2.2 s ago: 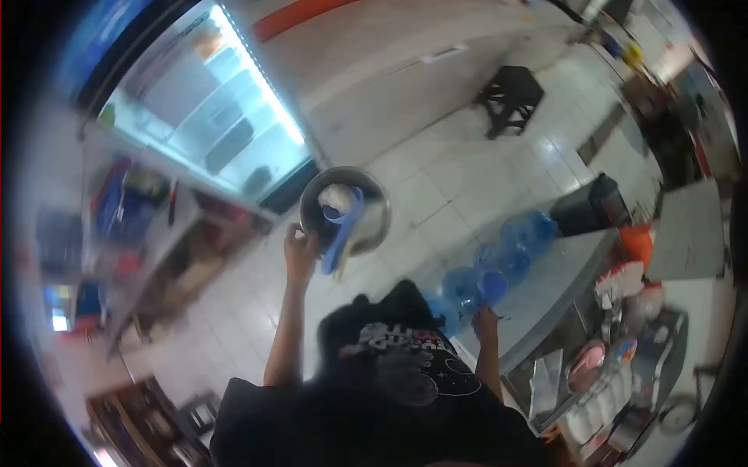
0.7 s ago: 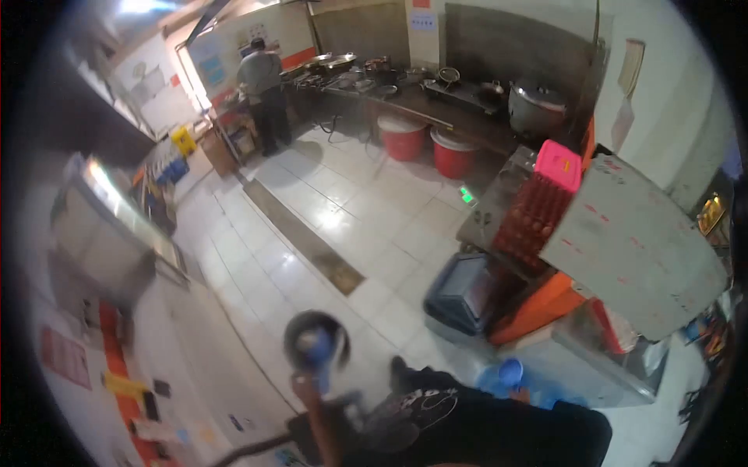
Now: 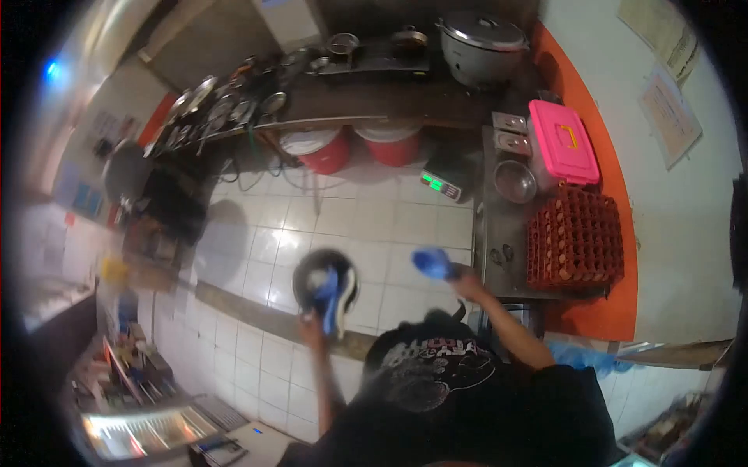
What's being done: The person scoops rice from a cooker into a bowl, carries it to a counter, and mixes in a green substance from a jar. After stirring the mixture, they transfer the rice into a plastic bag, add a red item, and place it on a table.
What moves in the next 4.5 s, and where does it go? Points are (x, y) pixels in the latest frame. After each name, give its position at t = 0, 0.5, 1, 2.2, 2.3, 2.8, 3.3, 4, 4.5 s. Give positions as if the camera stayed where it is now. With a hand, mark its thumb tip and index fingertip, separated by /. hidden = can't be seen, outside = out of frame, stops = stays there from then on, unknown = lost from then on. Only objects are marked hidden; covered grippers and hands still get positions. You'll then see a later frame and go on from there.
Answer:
metal bowl with rice and utensils: (325, 281) (392, 125) (429, 108) (436, 96) stops
blue plastic scoop: (431, 264) (520, 160) (466, 64) (497, 92) (500, 93) (505, 83) (497, 34) (487, 39) (476, 29)
large metal rice cooker lid: (484, 32) (484, 32) (484, 32) (486, 28) (489, 25) outside outside (431, 3) (430, 3)
left hand: (315, 309)/(306, 310) (375, 139)/(370, 140) (416, 114)/(415, 115) (486, 19)/(489, 19) (484, 11)/(487, 11) outside outside (426, 4)/(425, 3) (428, 1)/outside
right hand: (445, 276)/(447, 274) (506, 175)/(504, 181) (458, 71)/(458, 75) (482, 90)/(480, 97) (486, 91)/(484, 97) (498, 85)/(496, 88) (504, 38)/(506, 40) (493, 41)/(496, 47) (477, 29)/(476, 34)

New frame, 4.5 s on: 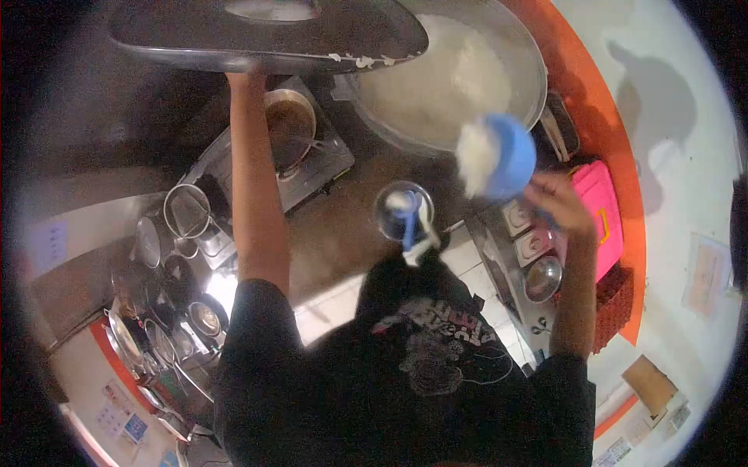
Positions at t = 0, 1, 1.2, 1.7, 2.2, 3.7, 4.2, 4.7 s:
metal bowl with rice and utensils: (403, 210) (403, 210) (403, 210) (403, 210) (403, 210) (446, 263) (541, 365) (571, 391)
blue plastic scoop: (505, 158) (468, 210) (493, 227) (530, 259) (555, 266) (529, 397) (528, 463) (449, 439)
large metal rice cooker lid: (269, 26) (379, 32) (460, 36) (467, 53) (452, 60) (460, 60) stops
left hand: (265, 28)/(257, 20) outside outside (472, 25)/(474, 20) (466, 30)/(468, 28) (425, 269)/(417, 251) (532, 364)/(535, 354) (569, 385)/(574, 378)
right hand: (524, 187)/(516, 192) (469, 240)/(462, 243) (487, 255)/(480, 256) (516, 284)/(510, 281) (536, 291)/(532, 284) (511, 410)/(511, 401) (516, 466)/(519, 460) (458, 433)/(456, 432)

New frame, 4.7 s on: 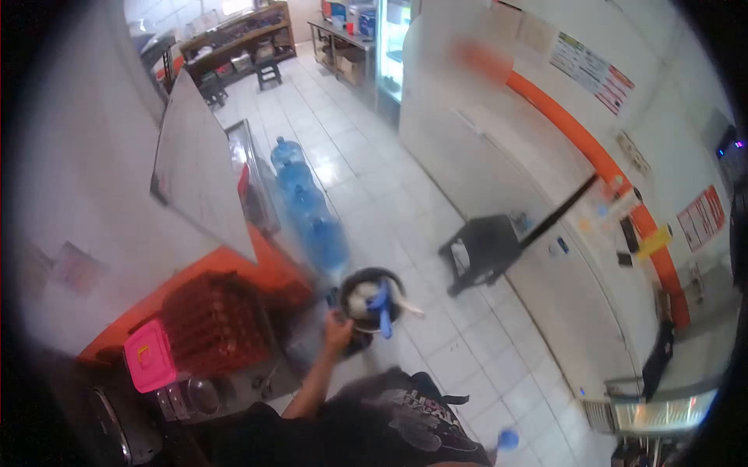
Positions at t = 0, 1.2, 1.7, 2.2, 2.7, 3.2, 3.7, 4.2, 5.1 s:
metal bowl with rice and utensils: (373, 300) (300, 90) (265, 80) (227, 91) (193, 110) (168, 137) (140, 177) (127, 190) (122, 185)
blue plastic scoop: (507, 440) hidden (352, 66) (261, 76) (228, 98) (149, 149) (116, 202) (102, 253) (103, 252)
left hand: (349, 319)/(339, 310) (301, 100)/(295, 104) (270, 86)/(265, 89) (234, 94)/(232, 98) (203, 111)/(202, 114) (180, 135)/(181, 137) (155, 171)/(155, 174) (135, 178)/(139, 179) (132, 182)/(133, 188)
right hand: (502, 425)/(498, 429) (424, 121)/(424, 124) (355, 73)/(357, 75) (272, 81)/(275, 81) (236, 102)/(238, 102) (159, 148)/(159, 151) (124, 199)/(125, 202) (109, 247)/(108, 249) (136, 178)/(137, 181)

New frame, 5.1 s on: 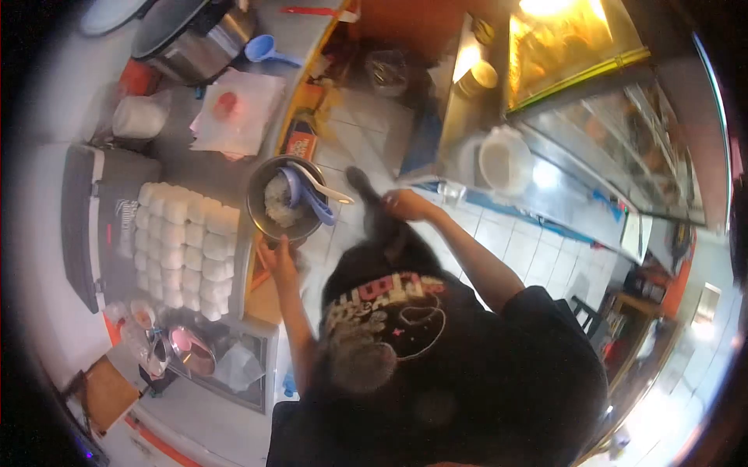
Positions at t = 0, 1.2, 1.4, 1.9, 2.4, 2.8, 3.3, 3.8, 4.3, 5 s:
metal bowl with rice and utensils: (288, 200) (555, 193) stops
jar of green powder: (477, 81) (477, 81) (477, 81) (481, 74) (481, 133) (520, 240) (541, 338) (520, 306) (506, 306) (477, 311)
yellowish jar lid: (484, 74) (484, 74) (484, 74) (485, 70) (492, 129) (539, 241) (562, 337) (538, 302) (521, 292) (488, 288)
left hand: (285, 236)/(271, 231) (536, 203)/(523, 191) (536, 216)/(532, 201) (481, 92)/(470, 52) (492, 153)/(484, 106) (528, 264)/(531, 217) (543, 347)/(553, 330) (523, 310)/(528, 302) (502, 313)/(517, 294) (481, 305)/(484, 295)
right hand: (387, 210)/(385, 205) (552, 306)/(545, 299) (541, 294)/(535, 289) (517, 266)/(517, 260) (530, 213)/(541, 191) (531, 259)/(550, 228) (556, 346)/(559, 336) (535, 317)/(540, 303) (528, 304)/(526, 283) (499, 296)/(493, 276)

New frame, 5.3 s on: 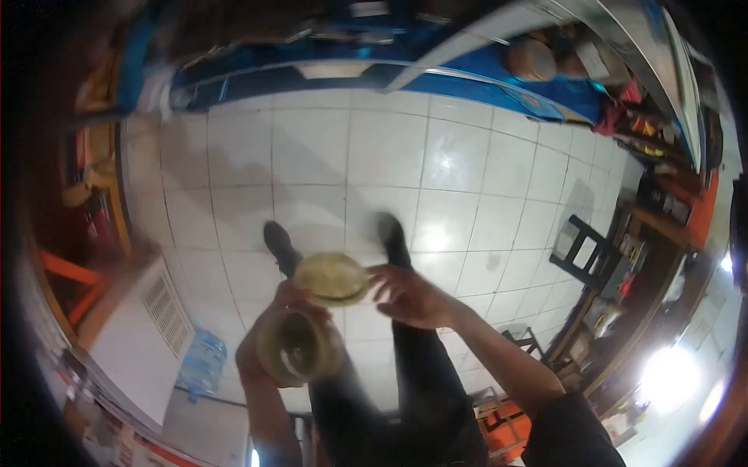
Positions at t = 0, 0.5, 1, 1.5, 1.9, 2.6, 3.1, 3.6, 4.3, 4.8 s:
jar of green powder: (299, 344) (564, 268) (565, 282) (538, 295) (548, 298) (620, 257) (640, 276) hidden hidden hidden
yellowish jar lid: (331, 279) (581, 238) (575, 251) (542, 268) (554, 274) (616, 237) (647, 240) hidden hidden hidden
left hand: (282, 314)/(311, 290) (526, 316)/(532, 244) (523, 268)/(514, 251) (502, 282)/(479, 264) (515, 287)/(497, 273) (603, 264)/(579, 225) (594, 319)/(595, 237) unknown
right hand: (384, 305)/(370, 270) (514, 287)/(515, 277) (494, 285)/(493, 274) (425, 311)/(422, 303) (433, 306)/(431, 299) (449, 295)/(448, 291) (437, 304)/(436, 300) (713, 153)/(705, 147) unknown

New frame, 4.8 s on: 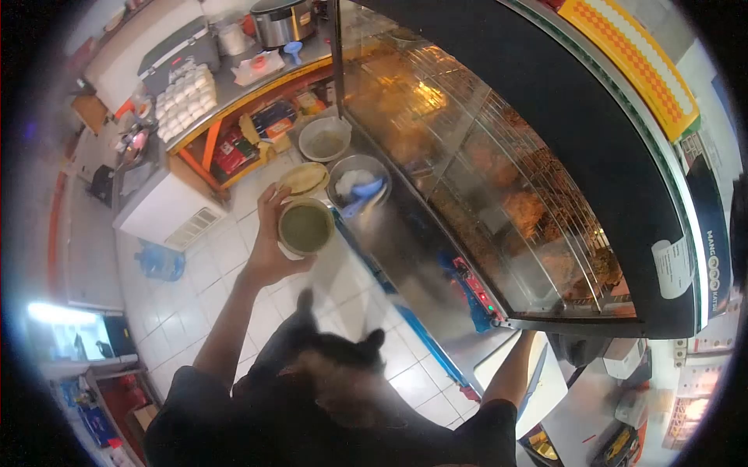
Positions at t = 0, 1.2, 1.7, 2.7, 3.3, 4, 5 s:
jar of green powder: (305, 226) (256, 127) (256, 119) (271, 127) (268, 131) (267, 128) (260, 126)
yellowish jar lid: (303, 179) (270, 97) (265, 91) (289, 99) (285, 103) (281, 104) (272, 103)
lime green measuring spoon: hidden (301, 143) (349, 143) (377, 220) (306, 161) (391, 191) (378, 200)
left hand: (313, 257)/(286, 187) (254, 148)/(256, 96) (253, 139)/(254, 95) (266, 147)/(274, 100) (261, 153)/(272, 99) (262, 147)/(271, 102) (256, 143)/(263, 102)
right hand: (537, 302)/(541, 304) (265, 124)/(268, 111) (302, 136)/(311, 128) (338, 188)/(345, 185) (272, 140)/(277, 131) (365, 168)/(372, 170) (354, 177)/(362, 182)

